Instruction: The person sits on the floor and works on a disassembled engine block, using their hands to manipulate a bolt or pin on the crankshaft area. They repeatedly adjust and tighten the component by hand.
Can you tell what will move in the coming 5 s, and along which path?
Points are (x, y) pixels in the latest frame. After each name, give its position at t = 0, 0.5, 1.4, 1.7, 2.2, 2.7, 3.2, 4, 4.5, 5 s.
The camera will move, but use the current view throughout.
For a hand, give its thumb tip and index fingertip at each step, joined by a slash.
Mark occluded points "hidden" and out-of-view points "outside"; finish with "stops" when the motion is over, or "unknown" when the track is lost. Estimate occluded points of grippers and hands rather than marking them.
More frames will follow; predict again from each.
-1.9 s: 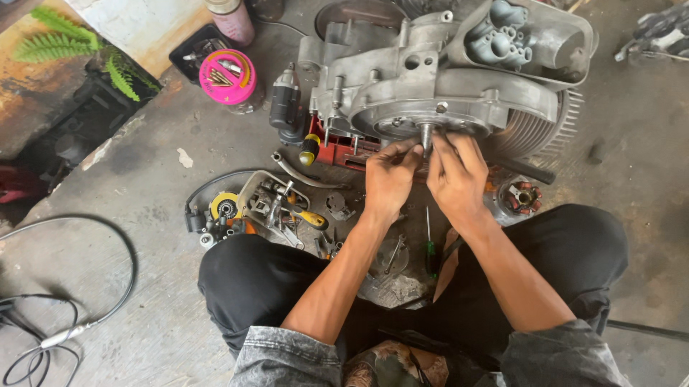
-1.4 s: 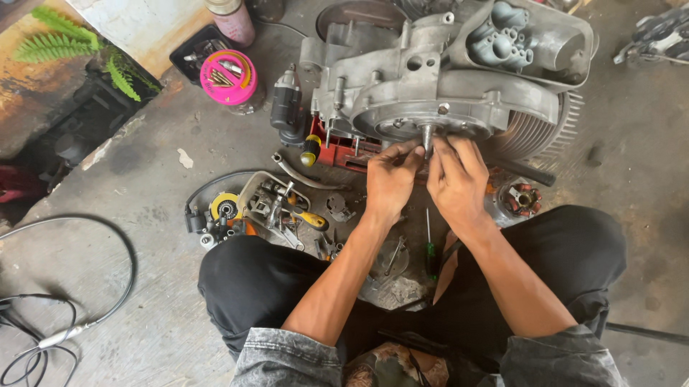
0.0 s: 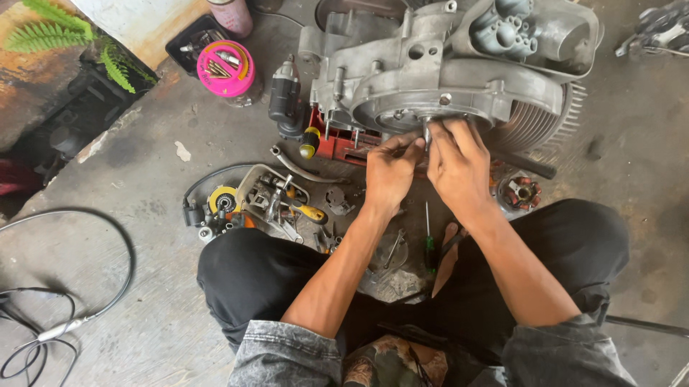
right hand: (437, 129)/(430, 126) (436, 136)/(430, 133) (429, 138)/(425, 135) (431, 140)/(425, 137) (434, 133)/(426, 129) (433, 136)/(425, 134) (434, 142)/(425, 141) stops

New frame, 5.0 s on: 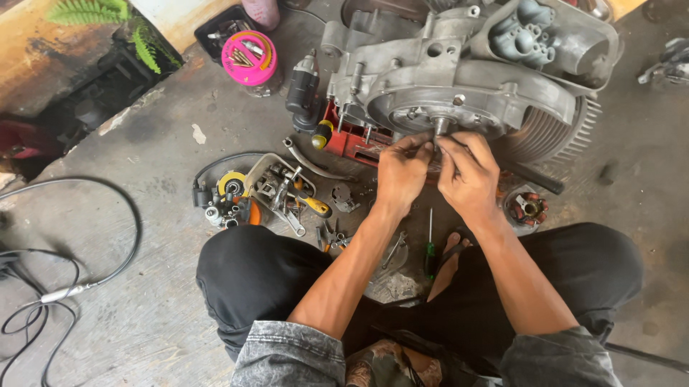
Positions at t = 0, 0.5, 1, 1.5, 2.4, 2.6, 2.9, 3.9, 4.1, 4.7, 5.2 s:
left hand: (434, 144)/(437, 135) (449, 139)/(437, 134) (448, 125)/(439, 137) (434, 137)/(434, 137) (435, 140)/(434, 136) (437, 140)/(436, 136) (435, 139)/(434, 135) (438, 138)/(437, 135) (439, 139)/(438, 137) (433, 141)/(432, 140) (433, 140)/(431, 139)
right hand: (448, 142)/(437, 140) (467, 149)/(467, 149) (469, 150)/(469, 144) (451, 138)/(451, 126) (453, 141)/(446, 125) (451, 148)/(446, 133) (451, 149)/(447, 135) (452, 147)/(449, 129) (457, 149)/(453, 128) (461, 147)/(457, 129) (465, 152)/(456, 136)

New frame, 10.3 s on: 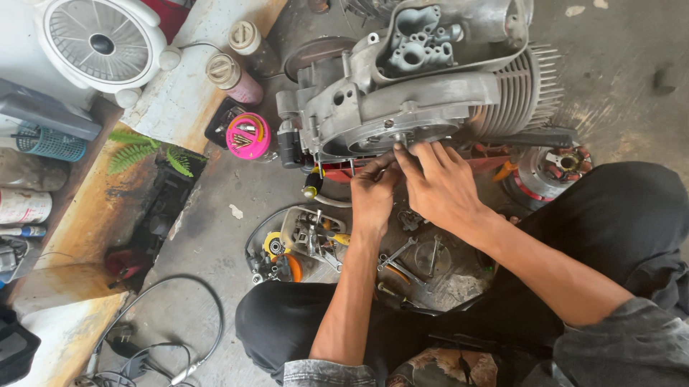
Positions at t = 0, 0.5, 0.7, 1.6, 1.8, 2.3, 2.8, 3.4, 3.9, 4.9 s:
left hand: (400, 163)/(401, 152) (396, 159)/(401, 152) (399, 153)/(406, 155) (394, 137)/(411, 148) (398, 148)/(411, 151) (393, 152)/(396, 144) stops
right hand: (415, 162)/(400, 153) (409, 157)/(391, 147) (436, 161)/(416, 151) (434, 155)/(422, 139) (430, 153)/(421, 142) (411, 145)/(408, 138) (410, 148)/(409, 134) (409, 145)/(408, 138) (409, 144)/(404, 138) (407, 147)/(399, 147)

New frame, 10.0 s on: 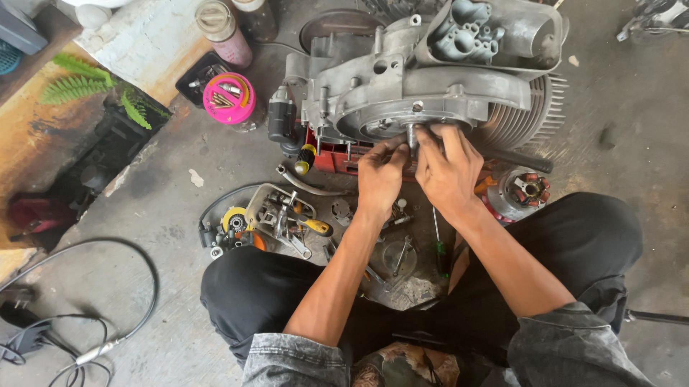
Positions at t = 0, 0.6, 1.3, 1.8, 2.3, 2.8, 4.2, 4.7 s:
left hand: (408, 143)/(411, 137) (410, 145)/(412, 136) (410, 145)/(410, 135) (412, 144)/(412, 135) (410, 146)/(411, 136) (408, 143)/(411, 134) (411, 131)/(407, 128) (411, 127)/(409, 126)

